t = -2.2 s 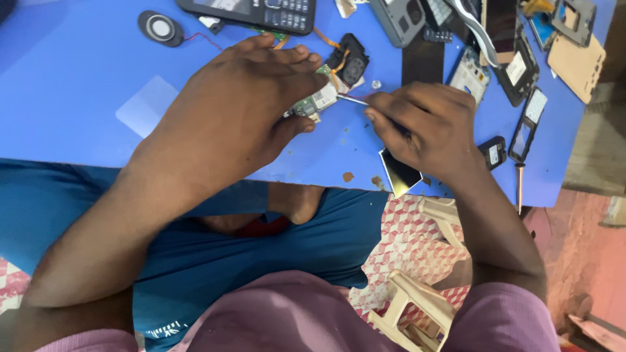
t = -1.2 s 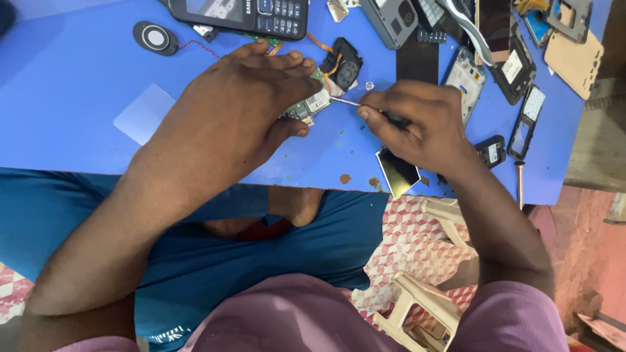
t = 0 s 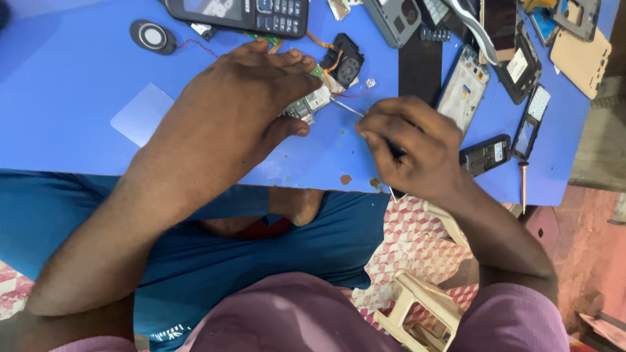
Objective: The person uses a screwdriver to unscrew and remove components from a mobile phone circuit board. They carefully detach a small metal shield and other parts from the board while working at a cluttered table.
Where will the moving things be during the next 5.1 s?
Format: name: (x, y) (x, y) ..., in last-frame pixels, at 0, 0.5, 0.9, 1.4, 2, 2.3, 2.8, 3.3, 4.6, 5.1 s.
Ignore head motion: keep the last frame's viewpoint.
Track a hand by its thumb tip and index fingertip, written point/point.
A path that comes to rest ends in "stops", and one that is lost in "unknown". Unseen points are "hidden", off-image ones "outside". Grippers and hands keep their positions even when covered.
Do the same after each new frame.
black and yellow screwdriver: (377, 127) (374, 125) (381, 119) (386, 91) (384, 71) (384, 72) (385, 71) (387, 82) (386, 74) (386, 75)
right hand: (366, 127)/(365, 123) (364, 130)/(358, 125) (367, 119)/(370, 113) (375, 100)/(381, 93) (375, 82)/(376, 73) (377, 80)/(378, 74) (373, 83)/(376, 70) (376, 87)/(382, 81) (377, 83)/(377, 69) (375, 84)/(376, 74)

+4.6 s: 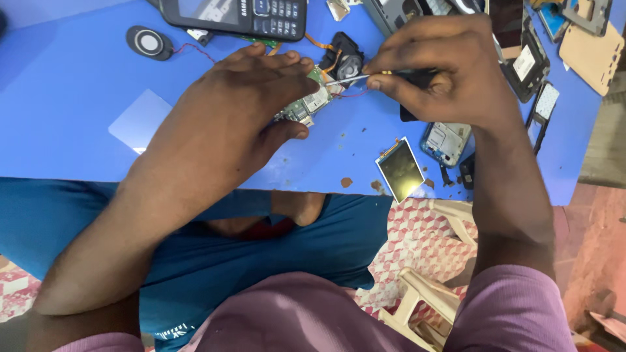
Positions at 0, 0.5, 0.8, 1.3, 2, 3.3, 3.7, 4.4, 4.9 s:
black and yellow screwdriver: (385, 73) (385, 74) (385, 74) (385, 72) (384, 71) (372, 53) (374, 55) (376, 75) (383, 71)
left hand: (301, 134)/(315, 86) (303, 132)/(319, 86) (305, 133)/(320, 86) (303, 131)/(322, 70) (301, 132)/(318, 72) (302, 129)/(317, 65) (306, 130)/(319, 67) (314, 132)/(329, 66) (316, 135)/(325, 72)
right hand: (377, 83)/(376, 69) (375, 83)/(376, 74) (374, 84)/(376, 74) (378, 76)/(387, 74) (372, 81)/(380, 65) (364, 70)/(369, 53) (364, 72)/(370, 51) (372, 85)/(371, 73) (403, 93)/(375, 60)

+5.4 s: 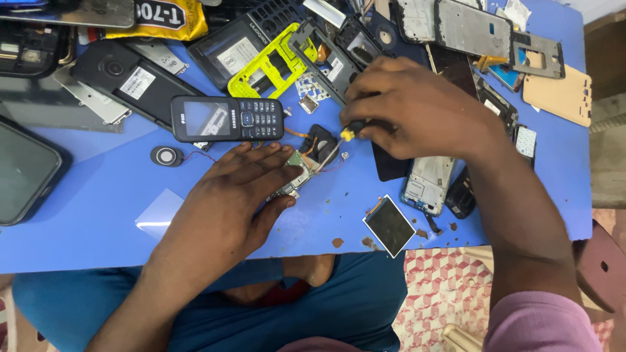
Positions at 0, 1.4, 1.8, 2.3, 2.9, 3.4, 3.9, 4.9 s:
black and yellow screwdriver: (348, 134) (359, 133) (347, 128) (344, 124) (344, 127) (340, 131) (336, 134) (335, 138)
green phone circuit board: (291, 176) (294, 163) (293, 165) (292, 165) (291, 167) stops
left hand: (290, 202)/(296, 169) (289, 193)/(289, 160) (291, 194)/(286, 165) (289, 193)/(286, 160) stops
right hand: (367, 138)/(346, 119) (382, 137)/(363, 125) (368, 130)/(349, 119) (363, 127)/(341, 115) (357, 127)/(337, 120) (352, 125)/(335, 120) (346, 131)/(333, 124) (332, 151)/(327, 139)

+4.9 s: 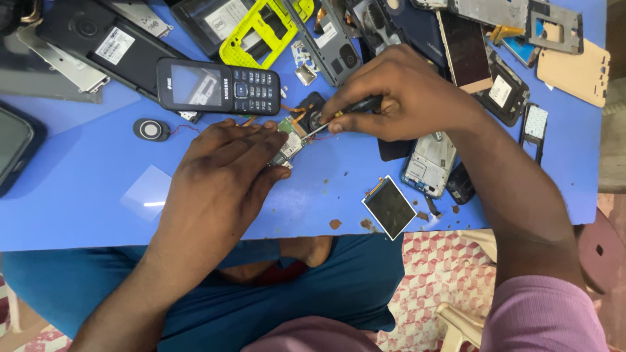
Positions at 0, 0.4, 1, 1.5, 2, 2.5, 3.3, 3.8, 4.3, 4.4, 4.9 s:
black and yellow screwdriver: (338, 116) (337, 114) (338, 112) (338, 114) (338, 113) (338, 112) (337, 113) (341, 104) (334, 106) (333, 109) (335, 115)
green phone circuit board: (286, 146) (285, 146) (284, 149) (284, 151) (284, 151) (283, 151) (283, 152) (288, 144) (278, 137) (277, 138) (263, 135)
left hand: (284, 173)/(280, 135) (282, 175)/(281, 139) (282, 176)/(281, 142) (284, 177)/(281, 142) (286, 178)/(282, 140) (286, 178)/(280, 136) (292, 176)/(285, 124) (292, 178)/(279, 132) (263, 157)/(267, 142) (262, 155)/(265, 142) (250, 150)/(250, 141)
right hand: (335, 131)/(329, 117) (334, 133)/(327, 111) (332, 127)/(334, 110) (332, 127)/(334, 112) (333, 126)/(334, 113) (334, 126)/(333, 112) (330, 124)/(331, 112) (334, 117)/(332, 102) (329, 123)/(327, 104) (328, 125)/(323, 105) (322, 130)/(325, 113)

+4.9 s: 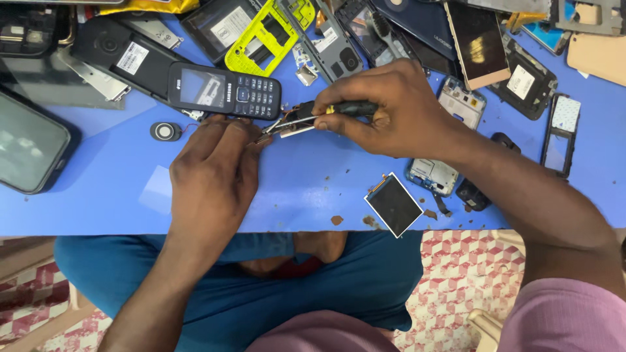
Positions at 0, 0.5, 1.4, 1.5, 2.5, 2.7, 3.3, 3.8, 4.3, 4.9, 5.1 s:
black and yellow screwdriver: (331, 110) (329, 118) (331, 110) (330, 112) (327, 144) (325, 147) (327, 151) (332, 142) (327, 122) (350, 140) (349, 143)
green phone circuit board: (264, 131) (265, 130) (270, 134) (269, 135) (268, 136) (268, 134) (269, 135) (269, 132) (267, 122) (292, 148) (291, 151)
left hand: (253, 144)/(252, 136) (254, 139)/(252, 131) (263, 143)/(261, 135) (263, 143)/(260, 134) (255, 143)/(257, 134) (257, 140)/(258, 133) (257, 142)/(256, 132) (271, 146)/(260, 131) (275, 145)/(261, 118) (281, 159)/(284, 127) (281, 160)/(280, 130)
right hand: (319, 125)/(321, 109) (319, 133)/(319, 117) (321, 120)/(321, 108) (318, 121)/(319, 109) (332, 147)/(317, 134) (330, 151)/(320, 136) (334, 165)/(312, 136) (343, 165)/(315, 135) (316, 141)/(312, 115) (362, 161)/(340, 129) (357, 159)/(343, 137)

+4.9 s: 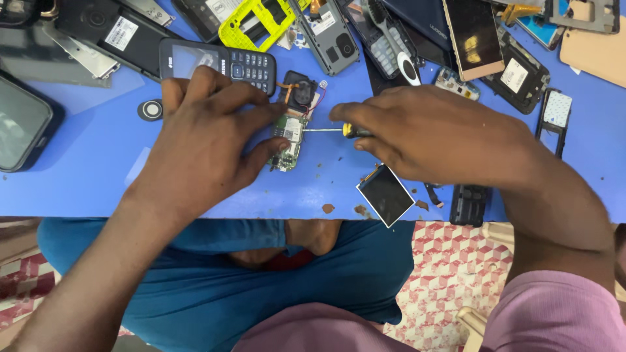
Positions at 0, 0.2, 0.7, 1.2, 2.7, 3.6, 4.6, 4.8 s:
black and yellow screwdriver: (348, 130) (347, 134) (341, 128) (339, 128) (308, 89) hidden (340, 122) (337, 124)
left hand: (278, 149)/(281, 116) (278, 150)/(277, 119) (275, 146)/(278, 116) (273, 145)/(279, 113) (289, 144)/(287, 115) (288, 144)/(293, 110) (282, 146)/(289, 114) (280, 144)/(288, 114)
right hand: (360, 152)/(338, 119) (355, 150)/(342, 127) (348, 143)/(329, 125) (336, 140)/(325, 125) (336, 117)/(346, 107) (315, 107)/(301, 91) (325, 130)/(330, 116) (326, 129)/(332, 117)

